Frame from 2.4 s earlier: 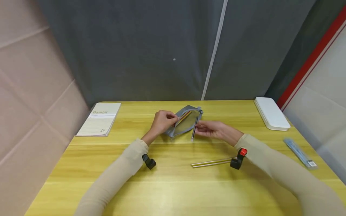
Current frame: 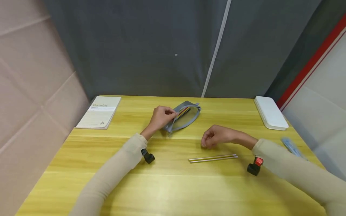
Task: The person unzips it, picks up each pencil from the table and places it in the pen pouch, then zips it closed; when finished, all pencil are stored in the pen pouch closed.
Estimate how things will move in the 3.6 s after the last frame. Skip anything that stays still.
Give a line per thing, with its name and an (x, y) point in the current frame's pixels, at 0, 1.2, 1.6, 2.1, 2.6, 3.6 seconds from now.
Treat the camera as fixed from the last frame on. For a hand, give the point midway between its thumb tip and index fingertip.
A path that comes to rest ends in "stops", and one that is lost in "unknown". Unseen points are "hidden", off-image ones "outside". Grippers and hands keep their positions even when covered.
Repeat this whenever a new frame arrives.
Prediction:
yellow pencil: (212, 157) (212, 157) (211, 157) (208, 151) (204, 139) (185, 119)
right hand: (205, 145) (214, 157) (215, 157) (214, 153) (206, 142) (187, 116)

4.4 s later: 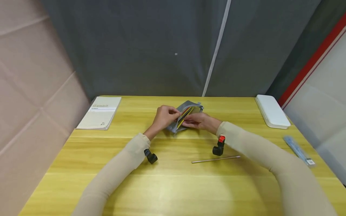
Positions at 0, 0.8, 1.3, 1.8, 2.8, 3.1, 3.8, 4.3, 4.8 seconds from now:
yellow pencil: (216, 160) (216, 160) (216, 160) (216, 160) (211, 154) (209, 142) (198, 130) (187, 119) (182, 116)
right hand: (184, 118) (189, 123) (197, 138) (210, 155) (216, 155) (210, 144) (198, 127) (188, 115) (182, 113)

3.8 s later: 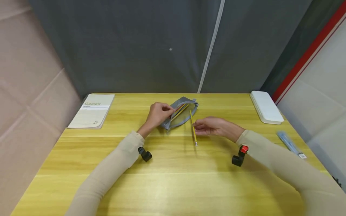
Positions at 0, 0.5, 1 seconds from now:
yellow pencil: (194, 128) (182, 117) (178, 114)
right hand: (194, 125) (183, 113) (178, 110)

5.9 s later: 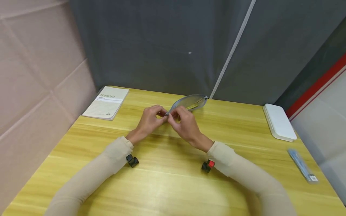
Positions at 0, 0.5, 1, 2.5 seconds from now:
gray mesh pen pouch: (187, 104) (189, 104) (190, 103) (185, 112)
right hand: (170, 116) (172, 112) (175, 110) (217, 103)

